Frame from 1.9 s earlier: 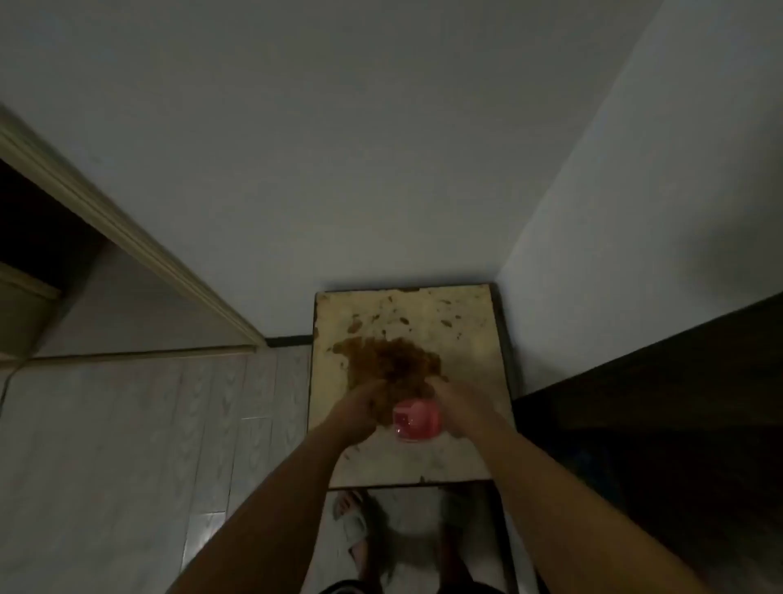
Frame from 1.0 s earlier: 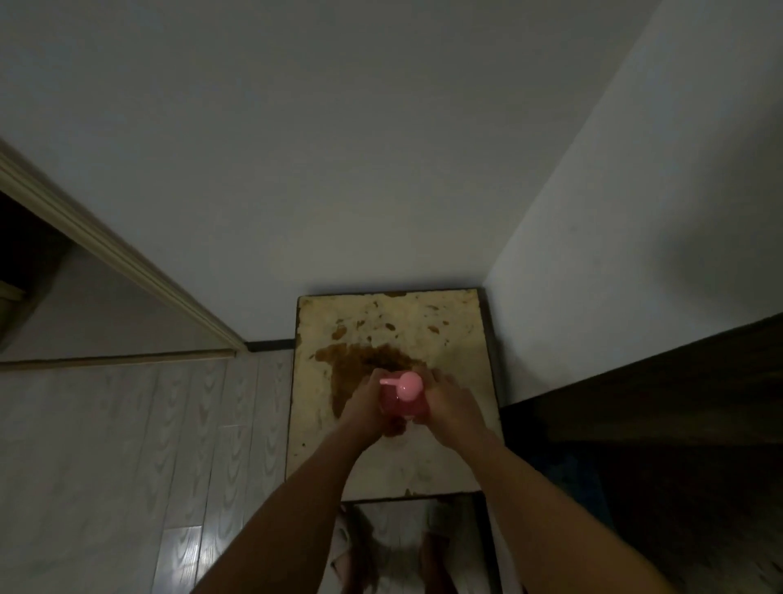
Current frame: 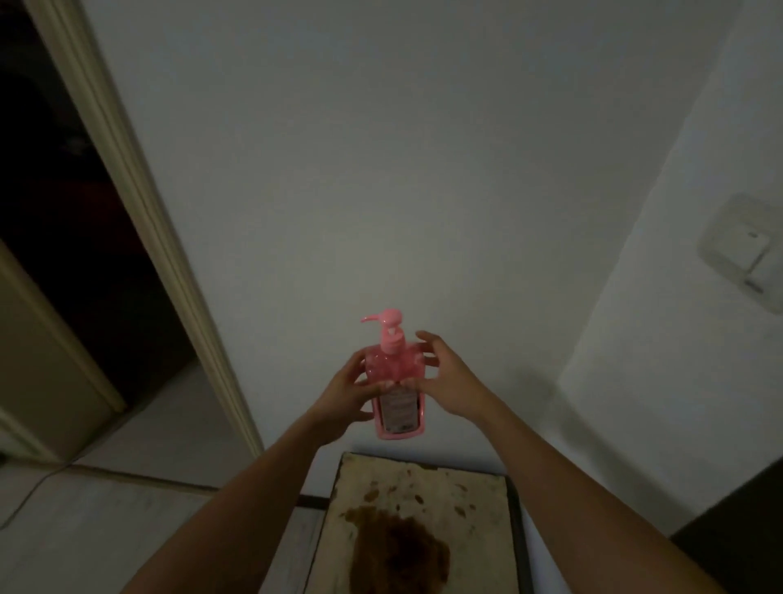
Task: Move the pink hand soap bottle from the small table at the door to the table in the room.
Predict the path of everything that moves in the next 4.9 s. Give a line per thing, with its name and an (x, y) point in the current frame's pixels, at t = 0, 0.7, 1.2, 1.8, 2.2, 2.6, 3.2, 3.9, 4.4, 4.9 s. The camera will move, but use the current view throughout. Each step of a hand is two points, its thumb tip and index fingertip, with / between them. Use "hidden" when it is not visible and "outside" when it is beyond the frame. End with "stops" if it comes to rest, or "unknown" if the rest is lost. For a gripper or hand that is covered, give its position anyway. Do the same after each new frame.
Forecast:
pink hand soap pump bottle: (396, 386) (163, 425) outside outside outside outside outside outside outside outside
left hand: (394, 383)/(387, 352) (163, 417)/(144, 379) outside outside outside outside outside outside outside outside
right hand: (400, 382)/(414, 334) (167, 409)/(167, 369) outside outside outside outside outside outside outside outside

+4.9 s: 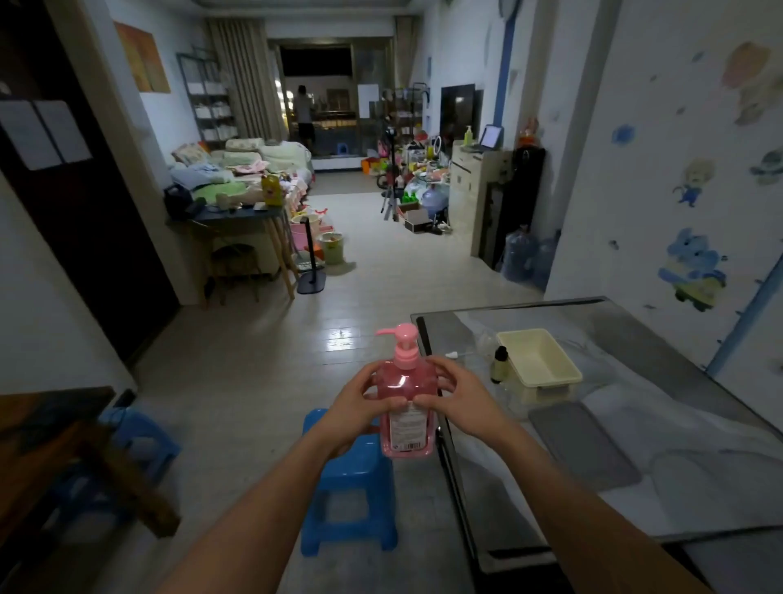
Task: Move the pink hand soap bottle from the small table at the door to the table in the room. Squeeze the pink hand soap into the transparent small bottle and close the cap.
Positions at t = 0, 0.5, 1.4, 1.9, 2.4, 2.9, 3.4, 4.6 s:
pink hand soap pump bottle: (407, 404) (445, 337) (518, 396) (523, 413) (520, 412) stops
left hand: (405, 401)/(396, 364) (439, 332)/(443, 310) (493, 386)/(524, 374) (499, 402)/(526, 395) (497, 401)/(525, 393) (526, 347)/(549, 336) (567, 299)/(578, 294) (622, 281)/(632, 282)
right hand: (414, 401)/(420, 360) (446, 328)/(457, 306) (500, 383)/(528, 379) (506, 396)/(534, 395) (505, 399)/(534, 397) (568, 397)/(594, 396) (604, 319)/(630, 326) (635, 289)/(661, 298)

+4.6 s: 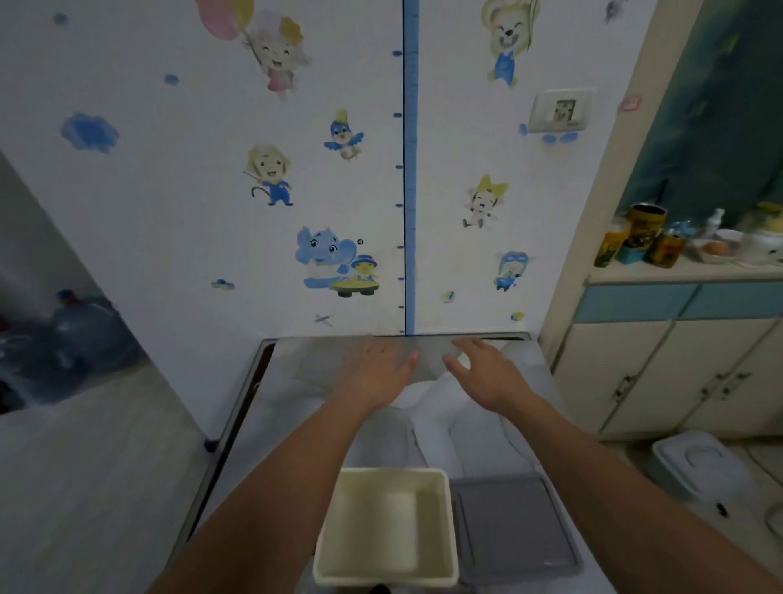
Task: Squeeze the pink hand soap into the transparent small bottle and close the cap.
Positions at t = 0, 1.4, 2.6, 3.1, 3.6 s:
left hand: (414, 355)/(396, 340) outside outside outside outside
right hand: (446, 354)/(455, 338) (544, 561)/(523, 580) (542, 587)/outside (528, 582)/(524, 564) (539, 593)/(525, 578)

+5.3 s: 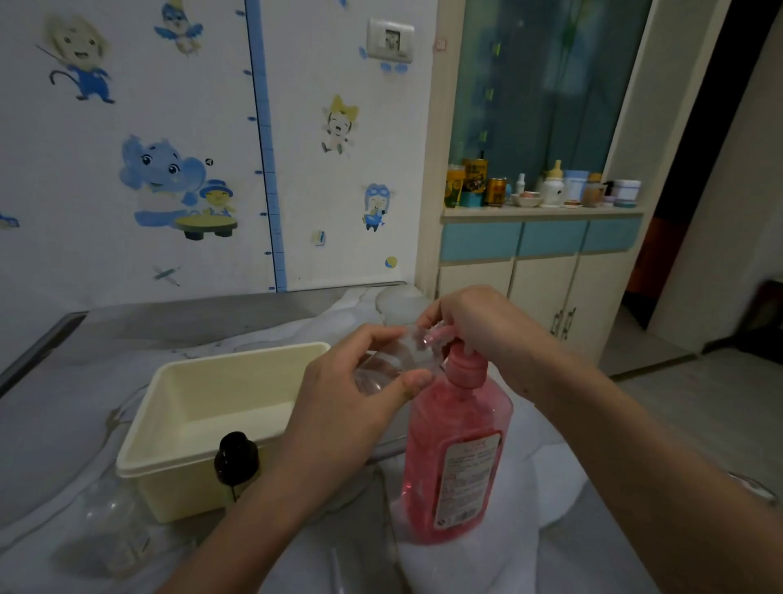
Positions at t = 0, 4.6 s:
right hand: (413, 338)/(404, 338) (440, 327)/(418, 344)

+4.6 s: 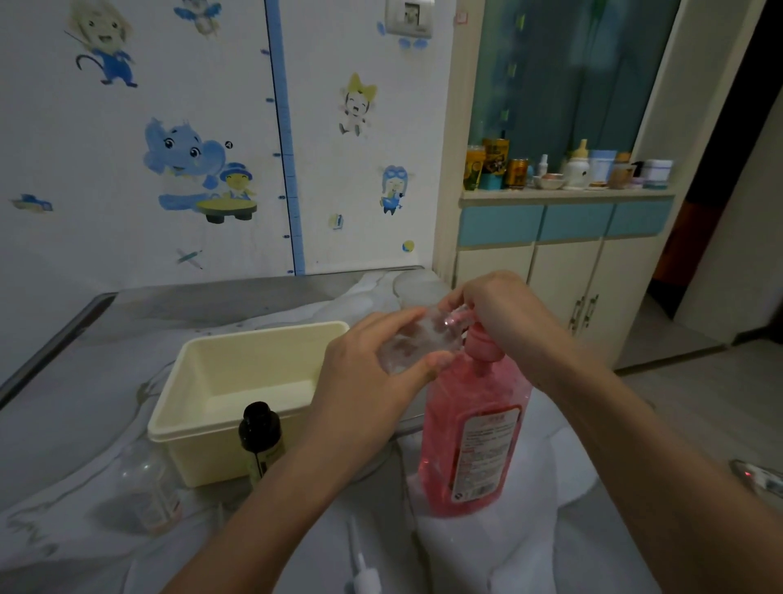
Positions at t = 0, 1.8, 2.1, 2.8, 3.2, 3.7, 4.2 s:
left hand: (458, 353)/(433, 305) (450, 355)/(434, 283) (444, 359)/(429, 288) (448, 355)/(432, 285) (455, 359)/(435, 295) stops
right hand: (460, 302)/(438, 319) (427, 313)/(421, 317) (463, 306)/(439, 323) (440, 318)/(423, 317) (440, 321)/(428, 309) (451, 298)/(435, 313) (460, 303)/(436, 320)

